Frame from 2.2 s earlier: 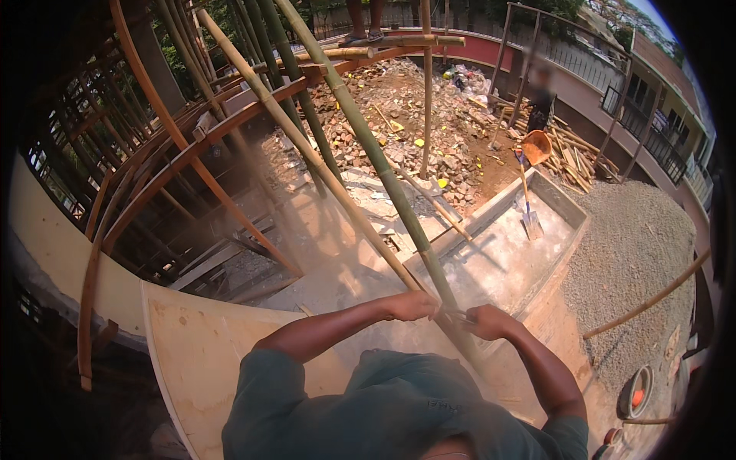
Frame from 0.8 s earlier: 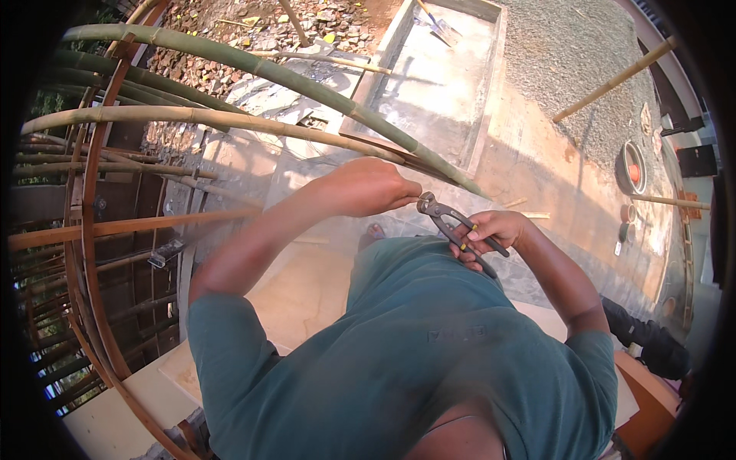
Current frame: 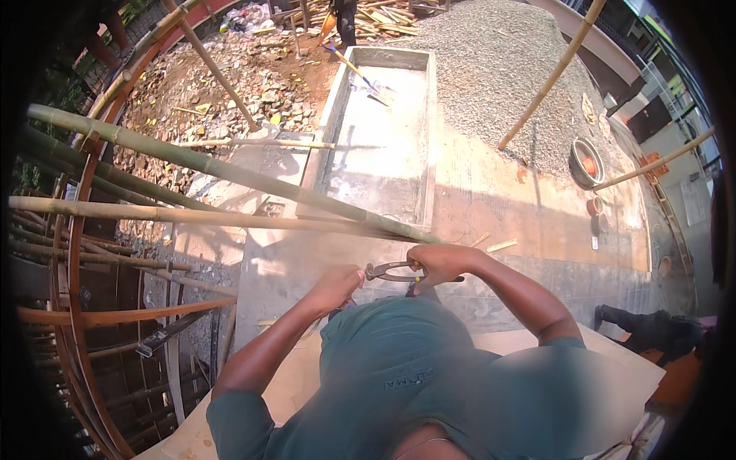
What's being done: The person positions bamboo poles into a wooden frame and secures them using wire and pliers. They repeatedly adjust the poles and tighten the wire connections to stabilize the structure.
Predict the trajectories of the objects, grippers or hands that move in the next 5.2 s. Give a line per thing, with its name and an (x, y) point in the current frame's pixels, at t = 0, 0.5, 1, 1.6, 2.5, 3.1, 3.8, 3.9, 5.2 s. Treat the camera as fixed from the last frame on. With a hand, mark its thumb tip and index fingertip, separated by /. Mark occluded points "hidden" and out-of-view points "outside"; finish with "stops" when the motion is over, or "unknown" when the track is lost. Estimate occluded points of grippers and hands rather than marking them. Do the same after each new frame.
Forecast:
black-handled pincer pliers: (394, 271) (404, 277) (406, 273) (404, 276) (437, 273) (430, 264) (421, 262) (422, 263) (452, 235)
thin metal tie wire: (361, 276) (360, 266) (334, 301) (339, 302) (403, 241) (357, 256) (405, 240) (405, 241) (424, 203)
left hand: (363, 272)/(360, 287) (364, 265)/(356, 275) (374, 270)/(368, 282) (369, 266)/(367, 278) (395, 245)/(398, 239) (400, 244)/(395, 251) (409, 239)/(407, 237) (407, 241)/(404, 240) (429, 202)/(421, 203)
right hand: (416, 292)/(418, 267) (417, 295)/(407, 281) (412, 288)/(423, 292) (421, 298)/(420, 282) (453, 295)/(433, 292) (439, 286)/(447, 284) (428, 281)/(431, 298) (428, 281)/(431, 298) (472, 260)/(463, 255)

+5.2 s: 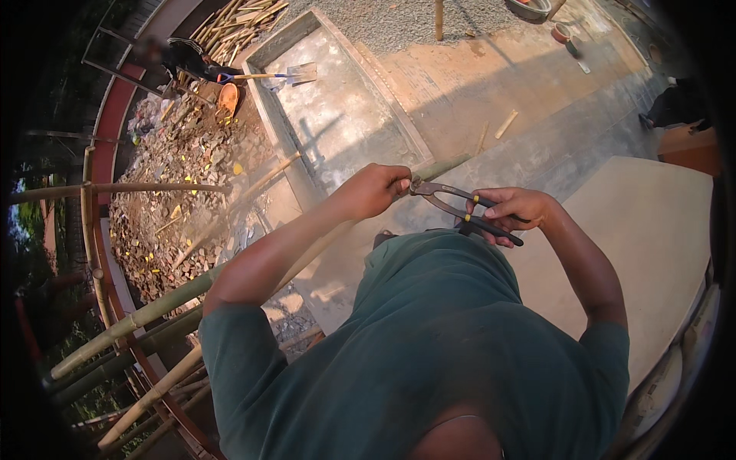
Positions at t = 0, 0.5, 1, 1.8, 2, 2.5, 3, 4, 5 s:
black-handled pincer pliers: (452, 200) (454, 214) (455, 218) (452, 207) (453, 204) (450, 211) (447, 207) (455, 218) (453, 222)
thin metal tie wire: (405, 187) (400, 179) (408, 209) (400, 194) (387, 173) (325, 171) (396, 189) (329, 176) (337, 168)
left hand: (408, 184)/(402, 188) (400, 200)/(409, 194) (412, 204)/(405, 215) (403, 205)/(402, 204) (397, 201)/(402, 194) (383, 194)/(395, 189) (399, 193)/(396, 193) (386, 206)/(405, 200) (388, 210)/(403, 204)
right hand: (487, 215)/(475, 212) (502, 240)/(486, 227) (493, 234)/(486, 227) (503, 231)/(462, 212) (505, 231)/(456, 200) (510, 230)/(452, 218) (476, 217)/(468, 239) (504, 229)/(462, 229) (500, 234)/(463, 224)

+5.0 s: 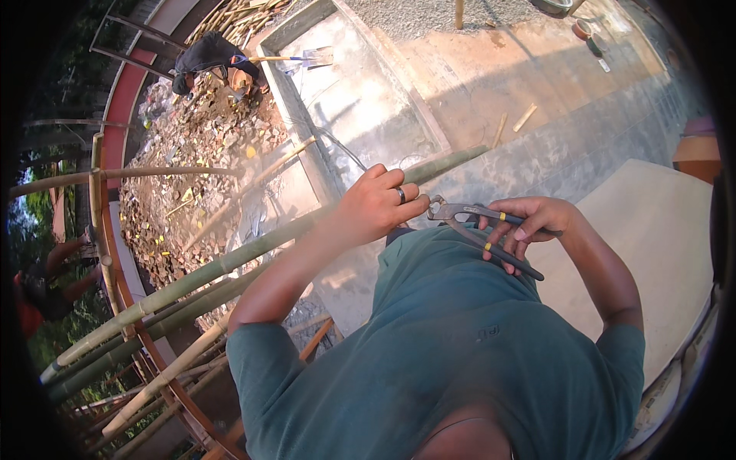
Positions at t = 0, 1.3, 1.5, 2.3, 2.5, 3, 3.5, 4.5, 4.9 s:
black-handled pincer pliers: (474, 224) (468, 205) (462, 197) (459, 211) (462, 215) (453, 206) (472, 143) (471, 137) (494, 147)
thin metal tie wire: (357, 162) (419, 196) (416, 194) (418, 208) (421, 210) (418, 197) hidden hidden hidden
left hand: (408, 208)/(424, 203) (420, 200)/(420, 196) (418, 201)/(416, 196) (423, 215)/(419, 209) (424, 216)/(420, 211) (423, 201)/(420, 196) (431, 181)/(431, 179) (449, 188)/(457, 179) (437, 146)/(441, 144)
right hand: (521, 241)/(484, 227) (511, 224)/(481, 214) (514, 217)/(491, 211) (503, 224)/(481, 223) (501, 228)/(485, 231) (483, 227)/(473, 225) (464, 186)/(461, 170) (454, 187)/(462, 170) (492, 188)/(478, 173)

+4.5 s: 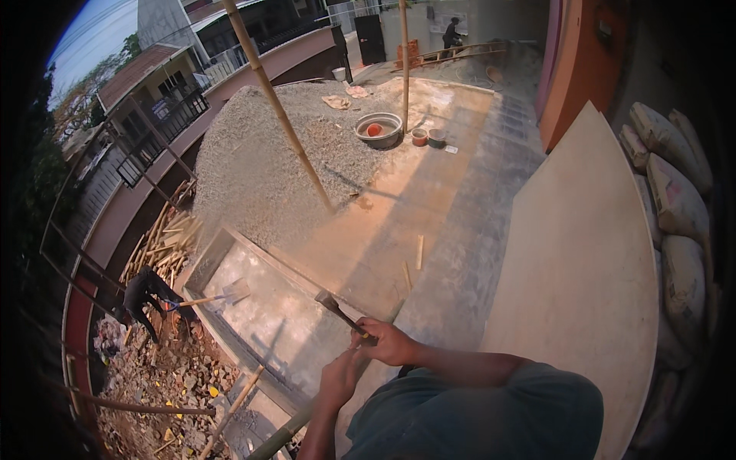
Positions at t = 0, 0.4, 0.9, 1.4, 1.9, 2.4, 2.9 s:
black-handled pincer pliers: (345, 317) (367, 312) (384, 344) (373, 345) (385, 338) (397, 347) (387, 352)
thin metal tie wire: hidden hidden (277, 353) (298, 362) (313, 357) (296, 366) (291, 355)
left hand: (354, 359)/(357, 349) (325, 338)/(330, 333) (323, 352)/(325, 344) (311, 359)/(314, 356) (323, 356)/(324, 354) (338, 351)/(338, 347) (335, 358)/(339, 350)
right hand: (354, 356)/(354, 342) (382, 340)/(369, 337) (420, 352)/(398, 358) (402, 358)/(388, 360) (410, 356)/(397, 355) (425, 351)/(405, 355) (425, 352)/(413, 352)

